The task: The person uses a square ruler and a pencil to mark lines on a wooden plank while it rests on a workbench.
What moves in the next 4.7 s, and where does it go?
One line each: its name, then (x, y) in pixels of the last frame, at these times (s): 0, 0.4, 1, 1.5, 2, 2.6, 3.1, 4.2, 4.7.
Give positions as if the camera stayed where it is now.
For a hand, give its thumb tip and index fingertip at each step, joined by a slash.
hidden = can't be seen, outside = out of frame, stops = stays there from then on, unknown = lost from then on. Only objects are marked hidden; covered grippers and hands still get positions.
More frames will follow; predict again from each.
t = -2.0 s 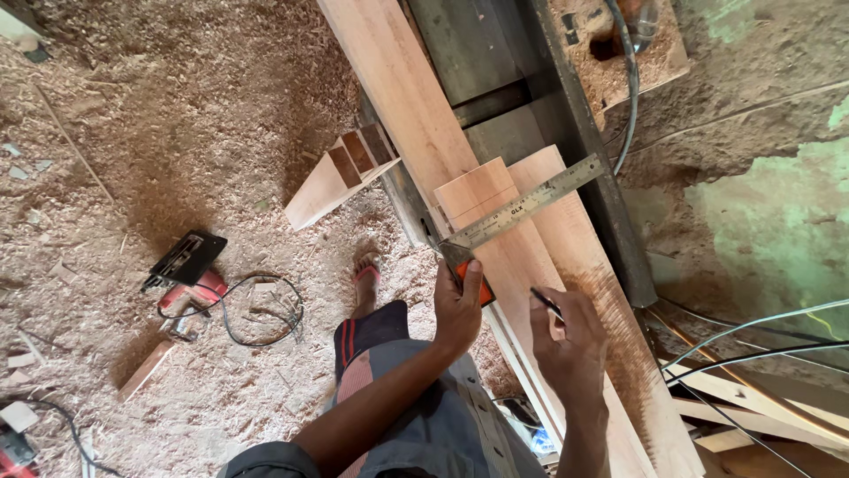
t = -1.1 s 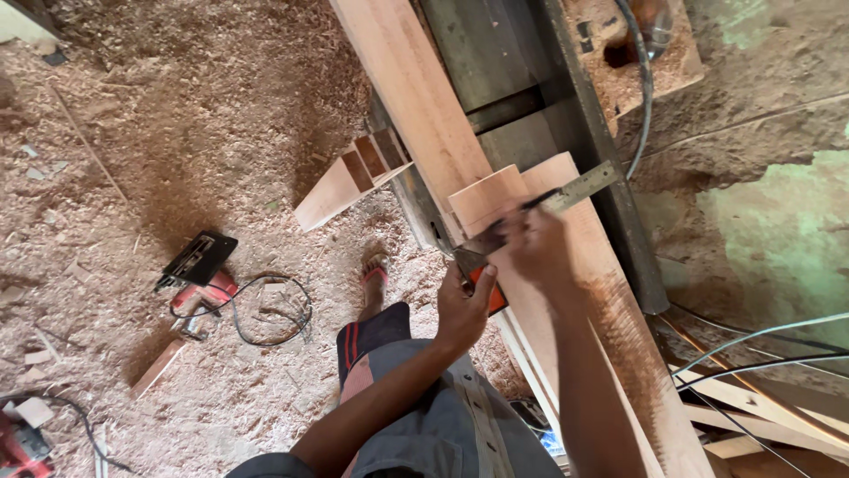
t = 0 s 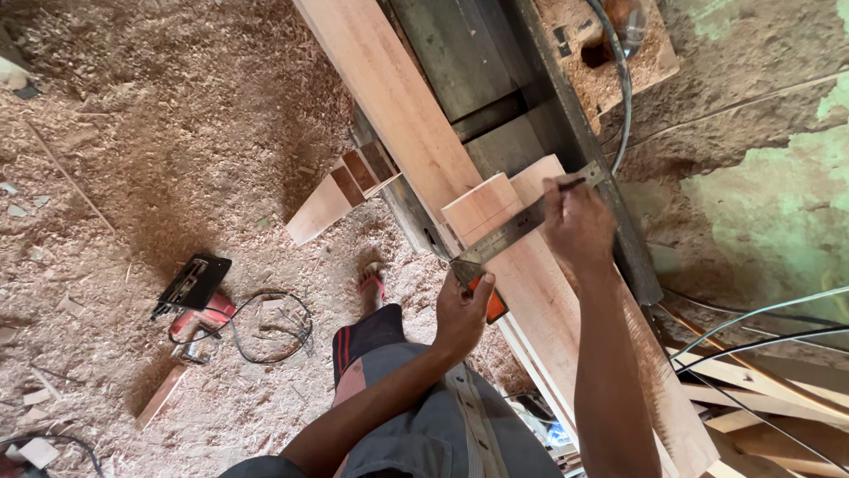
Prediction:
steel try square with orange handle: (505, 234) (519, 238) (542, 244) (517, 224) (528, 222) (527, 222) (532, 225) (651, 341) (679, 381)
black pencil: (568, 186) (567, 293) (574, 339) (558, 345) (558, 348) (556, 349) (584, 234) (593, 419) hidden
narrow pale wooden plank: (544, 319) (544, 319) (548, 313) (536, 316) (539, 317) (539, 318) (546, 330) (521, 285) (541, 301)
left hand: (490, 278)/(487, 281) (501, 287)/(496, 289) (510, 297)/(505, 300) (501, 272)/(494, 277) (506, 268)/(503, 274) (508, 269)/(504, 271) (515, 267)/(507, 264) (585, 367)/(586, 359) (628, 443)/(646, 416)
right hand: (548, 189)/(553, 196) (536, 330)/(583, 274) (544, 351)/(591, 321) (538, 354)/(569, 331) (536, 357)/(569, 333) (534, 356)/(569, 335) (578, 226)/(561, 237) (575, 418)/(598, 394) (609, 460)/(605, 440)

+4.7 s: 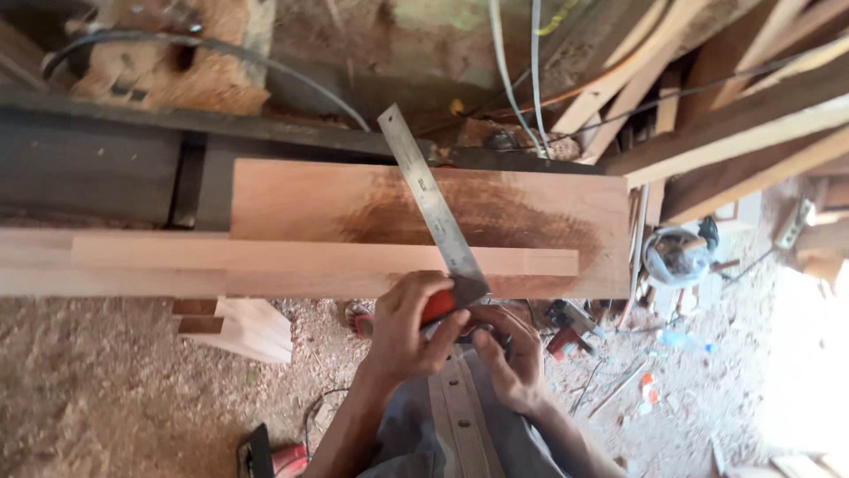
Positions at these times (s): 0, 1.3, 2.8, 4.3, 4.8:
steel try square with orange handle: (444, 232) (497, 230) (451, 273) (454, 285) (469, 307)
black pencil: hidden (529, 289) (608, 343) (574, 280) (602, 290)
narrow pale wooden plank: (332, 263) (332, 263) (332, 263) (345, 295) (349, 293)
left hand: (460, 314)/(445, 285) (466, 318)/(488, 270) (397, 302)/(403, 288) (417, 331)/(425, 318) (426, 341)/(428, 331)
right hand: (477, 331)/(473, 314) (508, 286)/(488, 286) (603, 318)/(577, 322) (551, 277)/(553, 262) (592, 280)/(587, 289)

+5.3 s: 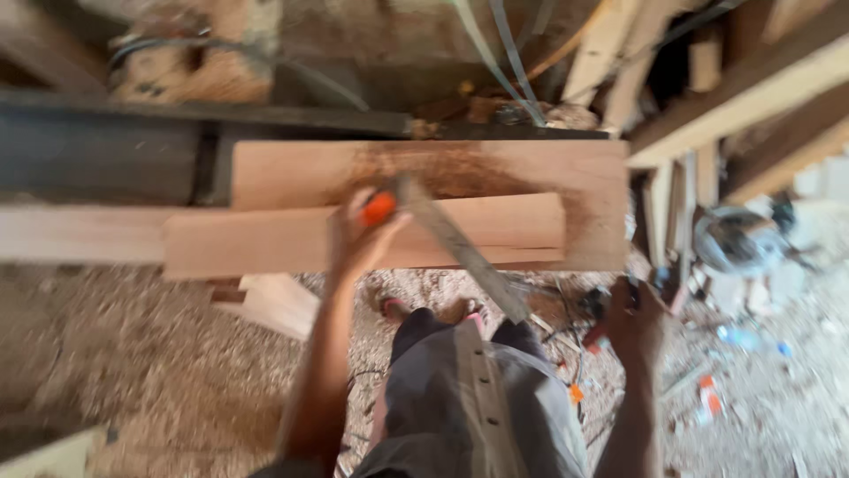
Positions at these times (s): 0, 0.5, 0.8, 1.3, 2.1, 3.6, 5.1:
steel try square with orange handle: (444, 232) (494, 248) (505, 247) (518, 214) (544, 210) (542, 219) (172, 307)
black pencil: (631, 295) (625, 281) (626, 254) (623, 247) (602, 228) (597, 167) (527, 248)
left hand: (407, 212)/(386, 196) (477, 219)/(463, 184) (491, 220)/(475, 192) (504, 201)/(491, 172) (522, 203)/(520, 171) (518, 196)/(520, 162) (182, 288)/(157, 298)
right hand: (619, 282)/(622, 295) (613, 269)/(613, 275) (612, 249)/(606, 247) (630, 232)/(615, 237) (597, 219)/(596, 219) (593, 167)/(585, 162) (513, 285)/(528, 219)

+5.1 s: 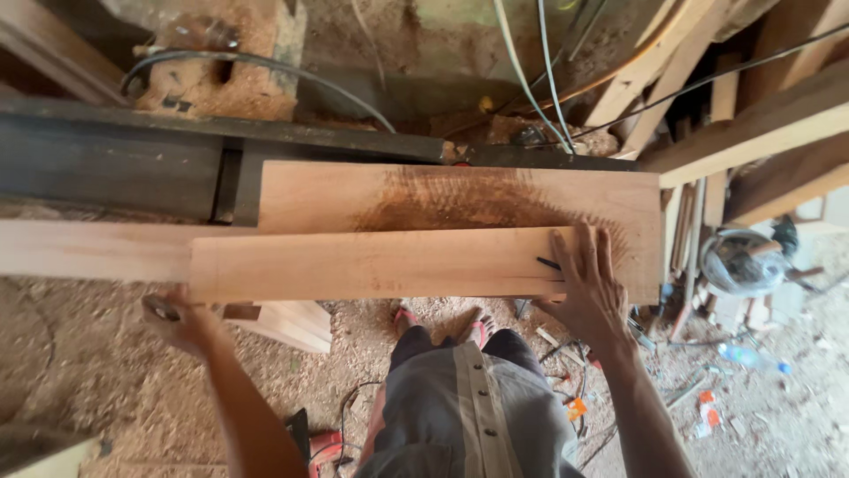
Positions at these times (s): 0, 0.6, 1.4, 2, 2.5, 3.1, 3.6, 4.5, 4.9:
steel try square with orange handle: (162, 309) (160, 280) (131, 201) (138, 167) (146, 154) (143, 160) (141, 174) (204, 265) (205, 264)
black pencil: (550, 264) (566, 274) (623, 240) (572, 249) (537, 246) (516, 249) (523, 248) (642, 268) (580, 262)
narrow pale wooden plank: (385, 264) (374, 252) (388, 198) (413, 169) (418, 160) (416, 162) (414, 169) (411, 220) (401, 219)
left hand: (174, 290)/(145, 299) (183, 263)/(137, 269) (167, 201)/(102, 188) (193, 148)/(125, 147) (211, 136)/(140, 131) (209, 143)/(128, 126) (204, 151)/(131, 144) (216, 250)/(169, 252) (222, 248)/(172, 251)
right hand: (533, 302)/(553, 233) (558, 306)/(567, 247) (596, 215)/(606, 212) (579, 230)/(547, 242) (527, 232)/(525, 218) (509, 242)/(513, 224) (513, 240)/(517, 218) (648, 261)/(656, 242) (565, 248)/(559, 243)

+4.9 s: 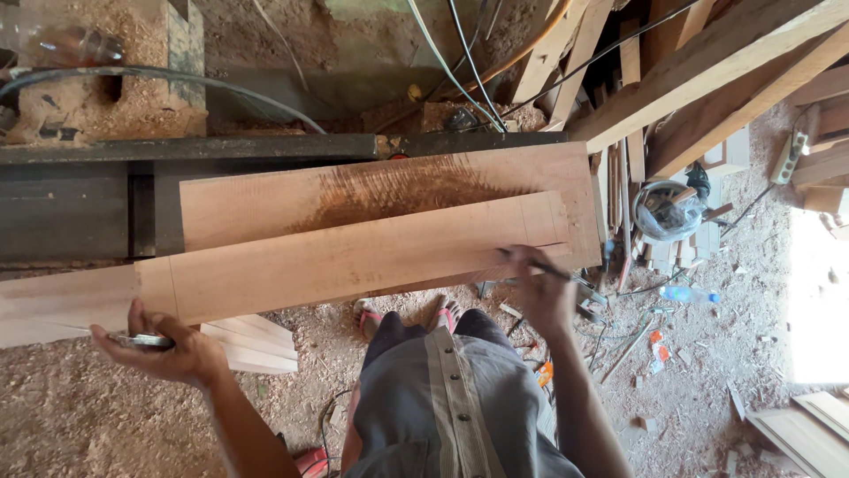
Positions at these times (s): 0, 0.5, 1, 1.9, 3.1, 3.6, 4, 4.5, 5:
steel try square with orange handle: (139, 340) (144, 339) (180, 321) (35, 242) (114, 314) (97, 314) (82, 288) (133, 264) (61, 274)
black pencil: (541, 266) (492, 265) (551, 286) (589, 244) (576, 221) (578, 230) (299, 280) (165, 295) hidden
narrow pale wooden plank: (356, 259) (344, 269) (344, 269) (344, 269) (337, 247) (325, 253) (314, 251) (252, 245) (265, 206)
left hand: (157, 317)/(96, 334) (158, 317)/(98, 333) (256, 322)/(202, 308) (146, 258)/(88, 250) (119, 292)/(74, 296) (105, 284)/(64, 296) (108, 270)/(63, 277) (155, 284)/(136, 270) (134, 291)/(76, 281)
right hand: (524, 255)/(518, 251) (478, 260)/(476, 254) (534, 275)/(527, 281) (568, 236)/(576, 236) (559, 206)/(553, 208) (558, 214)/(553, 215) (282, 279)/(275, 268) (141, 280)/(132, 273) (211, 287)/(191, 275)

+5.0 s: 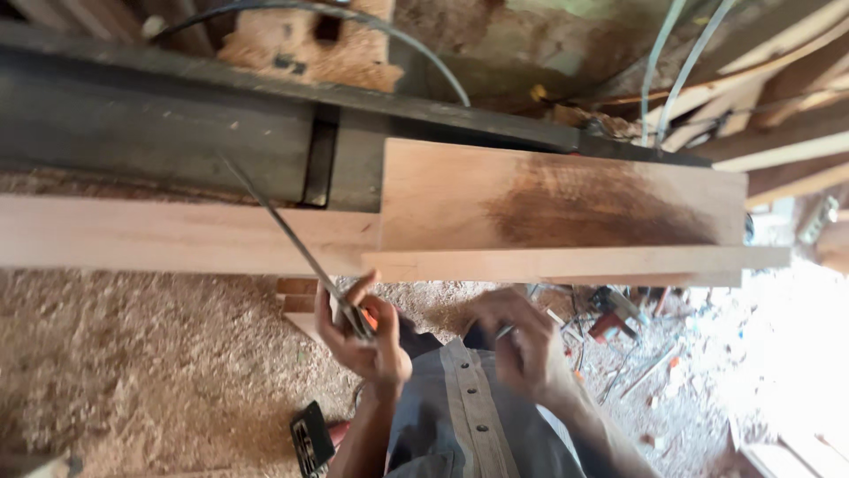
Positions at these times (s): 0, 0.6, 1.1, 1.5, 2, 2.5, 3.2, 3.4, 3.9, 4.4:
steel try square with orange handle: (318, 272) (723, 305) (814, 352) (836, 354) (735, 311) (639, 294) (658, 311) (642, 307) (585, 272) (426, 265)
black pencil: hidden hidden (764, 366) (784, 368) (738, 332) (609, 331) (590, 364) (579, 366) (605, 337) (630, 309)
narrow pale wooden plank: (570, 264) (570, 264) (528, 250) (505, 312) (362, 410) (361, 371) (323, 341) stops
left hand: (386, 303)/(332, 283) (721, 417)/(753, 354) (704, 258)/(672, 205) (604, 284)/(561, 254) (371, 426)/(358, 403) (361, 381)/(352, 359) (364, 323)/(351, 318) (502, 362)/(503, 338) (547, 342)/(552, 338) (439, 342)/(434, 333)
right hand: (491, 323)/(476, 307) (625, 318)/(601, 299) (721, 331)/(742, 327) (742, 330)/(756, 326) (677, 308)/(694, 313) (563, 319)/(582, 313) (562, 354)/(578, 344) (552, 360)/(574, 346) (566, 368)/(581, 323) (607, 307)/(612, 288)

